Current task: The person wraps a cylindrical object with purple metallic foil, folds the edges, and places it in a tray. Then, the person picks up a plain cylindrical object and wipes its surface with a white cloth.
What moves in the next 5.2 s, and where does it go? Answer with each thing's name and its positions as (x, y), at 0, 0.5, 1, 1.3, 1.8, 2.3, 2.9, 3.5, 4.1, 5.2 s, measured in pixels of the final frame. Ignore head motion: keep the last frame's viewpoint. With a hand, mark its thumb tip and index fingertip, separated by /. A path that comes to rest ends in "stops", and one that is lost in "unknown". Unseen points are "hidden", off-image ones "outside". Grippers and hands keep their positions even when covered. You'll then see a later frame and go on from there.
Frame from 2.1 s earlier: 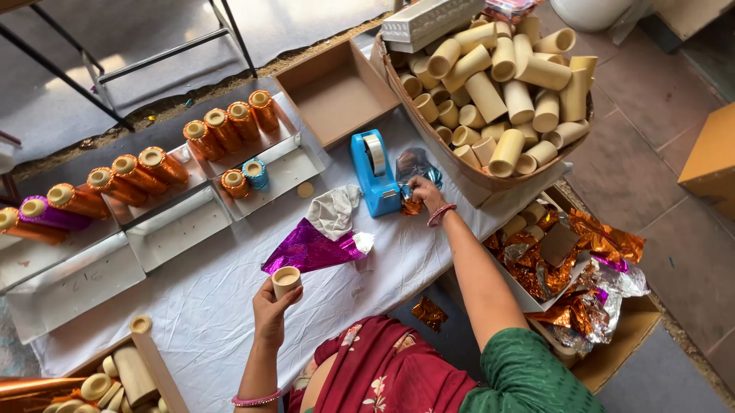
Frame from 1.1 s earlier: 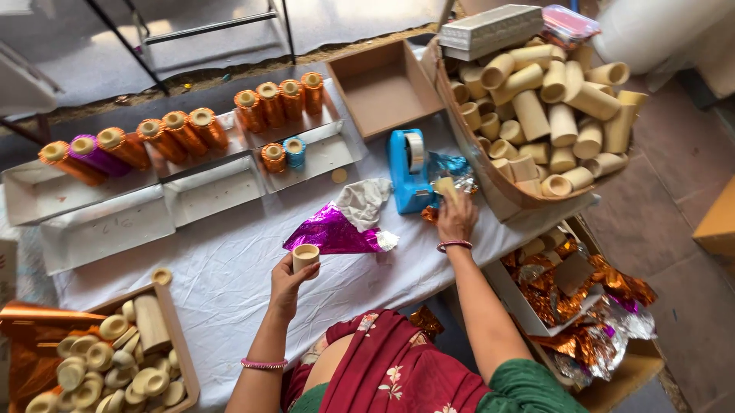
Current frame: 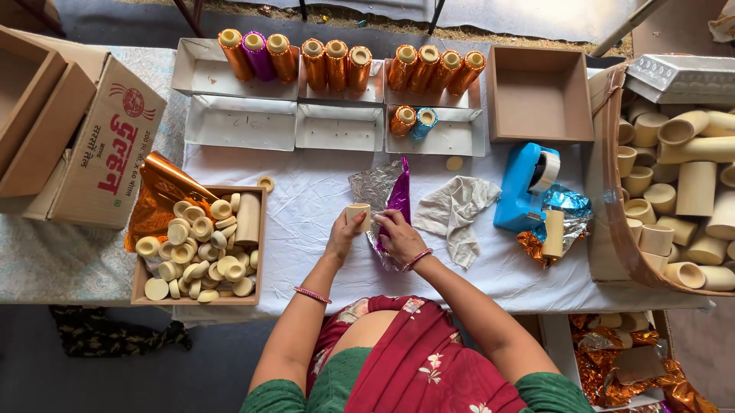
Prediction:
short wooden cylinder: (358, 217) (383, 218) (390, 222) (392, 219) (392, 220) (397, 213) hidden hidden hidden hidden
purple metallic foil sheet: (385, 204) (394, 205) (397, 204) (394, 204) (393, 207) (394, 196) (402, 202) (397, 199) (396, 202) (399, 206)
left hand: (363, 213)/(365, 209) (395, 229)/(377, 212) (391, 245)/(381, 206) (383, 253)/(376, 200) (387, 235)/(387, 216) (386, 222)/(388, 211) (387, 208)/(382, 207) (369, 198)/(365, 192) (392, 241)/(392, 217) (391, 244)/(391, 222)
right hand: (380, 237)/(376, 215) (466, 215)/(470, 205) (400, 238)/(391, 206) (401, 229)/(399, 206) (403, 270)/(397, 243) (412, 216)/(412, 208) (451, 195)/(457, 186) (399, 227)/(394, 210) (403, 235)/(397, 205) (394, 220)/(392, 215)

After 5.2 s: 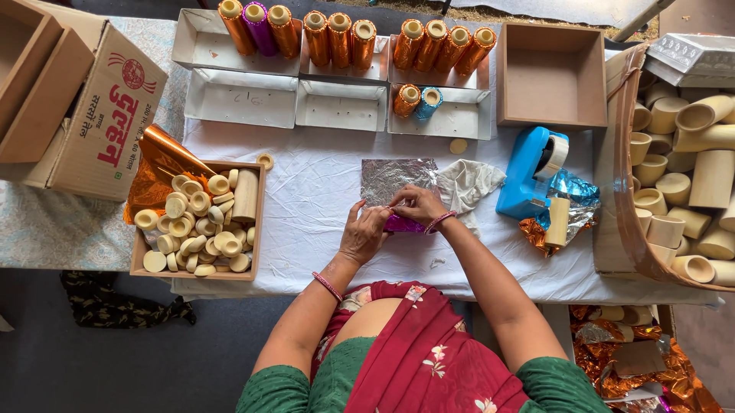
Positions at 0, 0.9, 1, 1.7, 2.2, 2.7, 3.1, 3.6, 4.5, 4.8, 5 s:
purple metallic foil sheet: (399, 195) (399, 198) (399, 196) (401, 198) (405, 206) (404, 212) (408, 213) (400, 210) (398, 204) (393, 199) (407, 197)
left hand: (389, 234)/(390, 211) (387, 235)/(387, 211) (387, 234)/(387, 211) (389, 235)/(390, 210) (389, 232)/(389, 201) (391, 235)/(388, 208) (392, 236)/(390, 208) (393, 225)/(386, 187) (385, 213)/(387, 201) (385, 203)/(385, 196) (388, 201)/(386, 196)
right hand: (394, 209)/(392, 205) (488, 260)/(490, 251) (492, 261)/(507, 254) (408, 236)/(403, 218) (401, 223)/(396, 205) (408, 188)/(414, 165) (408, 203)/(404, 195) (396, 227)/(397, 197) (398, 219)/(391, 195) (396, 205)/(394, 194) (425, 199)/(434, 195)

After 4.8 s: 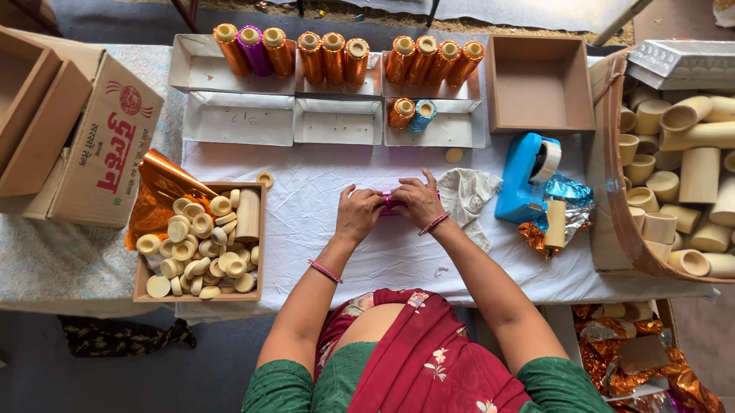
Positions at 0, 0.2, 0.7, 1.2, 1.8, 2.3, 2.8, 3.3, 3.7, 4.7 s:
purple metallic foil sheet: (392, 203) (405, 201) (410, 199) (409, 197) (410, 194) (410, 195) (409, 195) (412, 193) (390, 197) (392, 204)
piece of clear tape: hidden hidden hidden (540, 185) (540, 188) (531, 209) (531, 209) (436, 188) hidden hidden
left hand: (384, 207)/(384, 200) (387, 205)/(385, 201) (389, 207)/(388, 201) (387, 206)/(386, 200) (388, 203)/(386, 198) (388, 205)/(386, 199) (386, 206)/(388, 198) (388, 201)/(393, 184) (385, 205)/(380, 178) (383, 205)/(384, 203)
right hand: (394, 209)/(392, 198) (423, 203)/(432, 199) (542, 196)/(540, 196) (541, 193)/(542, 196) (539, 201)/(542, 201) (533, 212)/(552, 214) (528, 211)/(544, 216) (428, 208)/(436, 186) (396, 208)/(394, 191) (400, 210)/(397, 202)

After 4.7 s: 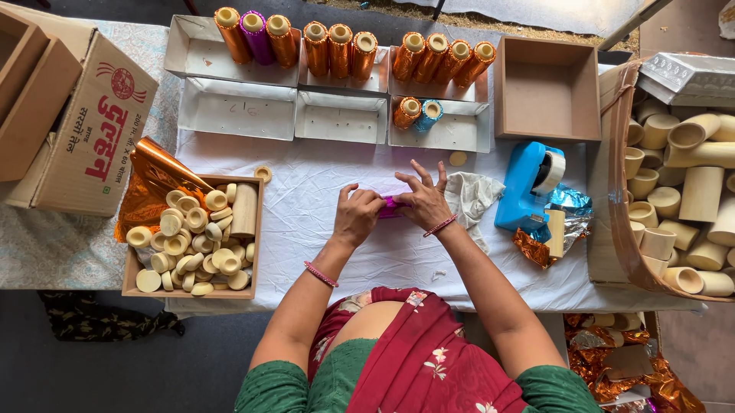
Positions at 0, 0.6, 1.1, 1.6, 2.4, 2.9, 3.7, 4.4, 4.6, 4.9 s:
left hand: (382, 207)/(383, 205) (387, 214)/(386, 202) (381, 212)/(386, 203) (381, 205)/(384, 201) (383, 203)/(383, 199) (385, 201)/(385, 194) (384, 203)/(386, 197) (383, 205)/(374, 170) stops
right hand: (398, 212)/(395, 204) (410, 211)/(417, 206) (395, 194)/(402, 167) (395, 200)/(408, 168) (393, 204)/(399, 185) (397, 203)/(396, 199) (397, 207)/(399, 198) (400, 202)/(393, 195) stops

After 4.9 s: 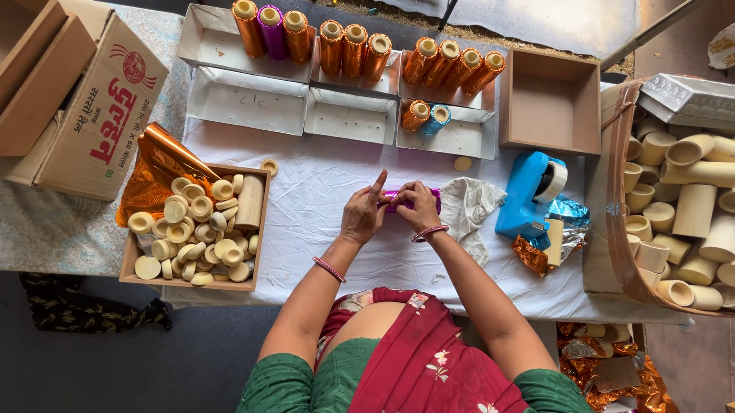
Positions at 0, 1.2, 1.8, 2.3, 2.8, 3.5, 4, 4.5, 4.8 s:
purple metallic foil sheet: (397, 201) (397, 197) (383, 192) (392, 201) (393, 206) stops
left hand: (387, 204)/(382, 171) (385, 209)/(382, 178) (384, 203)/(327, 183) (388, 211)/(357, 170) (391, 212)/(362, 173) (388, 203)/(355, 172) (391, 204)/(360, 168) (388, 208)/(369, 168) (384, 209)/(383, 174)
right hand: (398, 207)/(395, 202) (393, 199)/(400, 185) (387, 209)/(393, 179) (397, 206)/(409, 178) (402, 199)/(411, 185) (402, 201)/(405, 194) (399, 202)/(398, 194) (399, 209)/(394, 201) (397, 218)/(392, 205)

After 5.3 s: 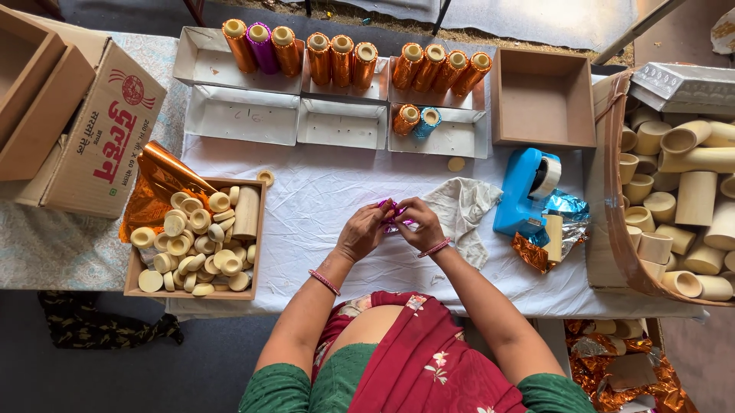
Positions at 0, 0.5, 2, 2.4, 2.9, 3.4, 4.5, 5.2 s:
purple metallic foil sheet: (389, 215) (392, 215) (391, 215) (389, 216) (391, 214) (391, 214) (407, 200) (389, 193)
left hand: (386, 224)/(391, 199) (385, 222)/(392, 199) (384, 223)/(390, 203) (386, 219)/(391, 198) (385, 221)/(393, 202) (385, 222)/(393, 203) (398, 211)/(362, 169) (388, 220)/(369, 181)
right hand: (395, 220)/(396, 216) (400, 206)/(405, 188) (406, 201)/(406, 204) (397, 209)/(397, 212) (397, 213)/(399, 219) (394, 215)/(404, 219) (413, 209)/(404, 207) (415, 196)/(425, 190)

